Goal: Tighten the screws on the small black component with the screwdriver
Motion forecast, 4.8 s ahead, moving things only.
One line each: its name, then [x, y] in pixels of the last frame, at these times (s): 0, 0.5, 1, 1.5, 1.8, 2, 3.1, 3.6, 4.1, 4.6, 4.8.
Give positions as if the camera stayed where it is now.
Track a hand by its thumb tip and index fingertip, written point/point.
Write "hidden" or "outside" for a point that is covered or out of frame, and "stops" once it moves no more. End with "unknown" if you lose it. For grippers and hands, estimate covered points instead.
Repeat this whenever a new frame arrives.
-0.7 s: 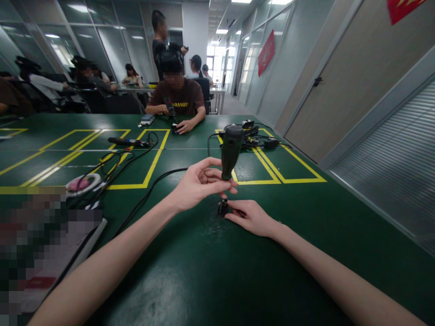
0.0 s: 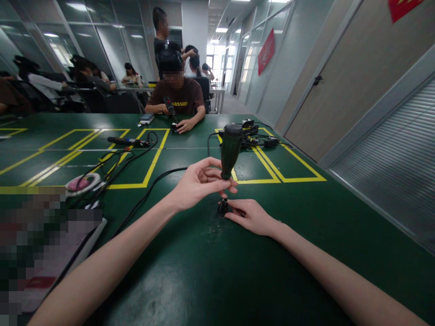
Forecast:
left hand: [236, 186]/[226, 174] [236, 187]/[223, 170] [237, 188]/[223, 169] [234, 186]/[236, 175] [236, 187]/[228, 173] [235, 187]/[229, 171] [234, 184]/[234, 174] [235, 184]/[227, 170] [235, 186]/[228, 175] [235, 185]/[236, 175] [235, 186]/[233, 176]

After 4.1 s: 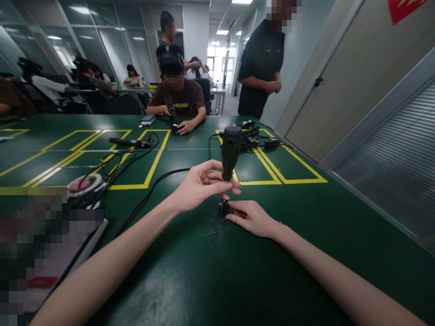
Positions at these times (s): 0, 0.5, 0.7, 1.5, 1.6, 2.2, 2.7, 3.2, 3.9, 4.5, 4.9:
left hand: [236, 187]/[229, 176] [236, 186]/[237, 176] [236, 187]/[234, 177] [234, 186]/[234, 172] [234, 186]/[237, 174] [236, 186]/[227, 170] [236, 185]/[231, 175] [239, 187]/[234, 188] [229, 187]/[228, 190] [230, 189]/[224, 188] [228, 189]/[220, 187]

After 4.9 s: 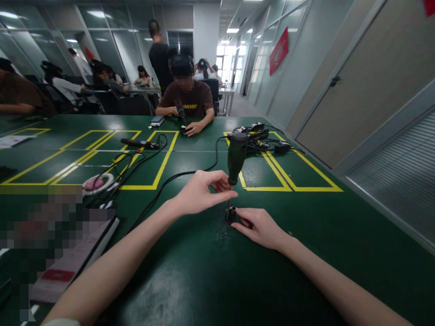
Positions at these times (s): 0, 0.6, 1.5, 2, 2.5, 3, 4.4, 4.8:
left hand: [237, 196]/[228, 194] [235, 200]/[239, 199] [236, 195]/[233, 197] [239, 196]/[233, 196] [239, 196]/[232, 195] [240, 197]/[228, 193] [237, 201]/[230, 196] [235, 197]/[232, 196]

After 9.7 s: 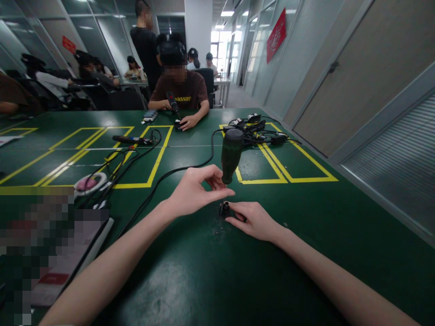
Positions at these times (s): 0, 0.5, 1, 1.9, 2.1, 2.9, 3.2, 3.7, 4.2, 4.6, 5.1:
left hand: [235, 195]/[223, 187] [230, 184]/[237, 169] [234, 186]/[225, 177] [235, 188]/[227, 176] [236, 189]/[225, 177] [235, 190]/[230, 171] [235, 190]/[228, 179] [238, 192]/[232, 174] [231, 191]/[231, 176] [231, 193]/[227, 176] [232, 196]/[229, 183]

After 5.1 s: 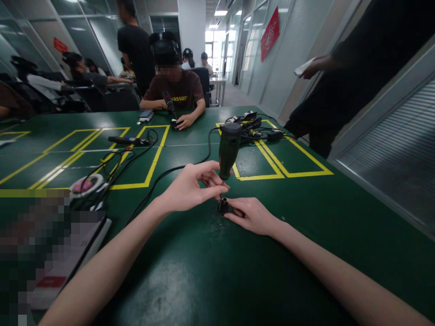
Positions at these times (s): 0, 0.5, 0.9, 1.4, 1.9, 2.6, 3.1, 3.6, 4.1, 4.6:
screwdriver with dark green handle: [228, 158] [224, 158] [219, 157] [229, 155] [228, 156] [232, 157] stops
left hand: [229, 191]/[226, 179] [231, 193]/[222, 174] [230, 191]/[229, 174] [230, 189]/[224, 173] [227, 190]/[227, 169] [227, 189]/[228, 171] [228, 190]/[225, 174] [228, 189]/[224, 172] [229, 189]/[224, 172] [227, 189]/[226, 170]
right hand: [224, 214]/[225, 212] [224, 214]/[224, 211] [224, 215]/[225, 212] [224, 214]/[225, 213] [225, 216]/[223, 209] [225, 217]/[227, 214] [234, 214]/[234, 214] [225, 224]/[221, 225] [223, 225]/[222, 229] [223, 227]/[220, 229]

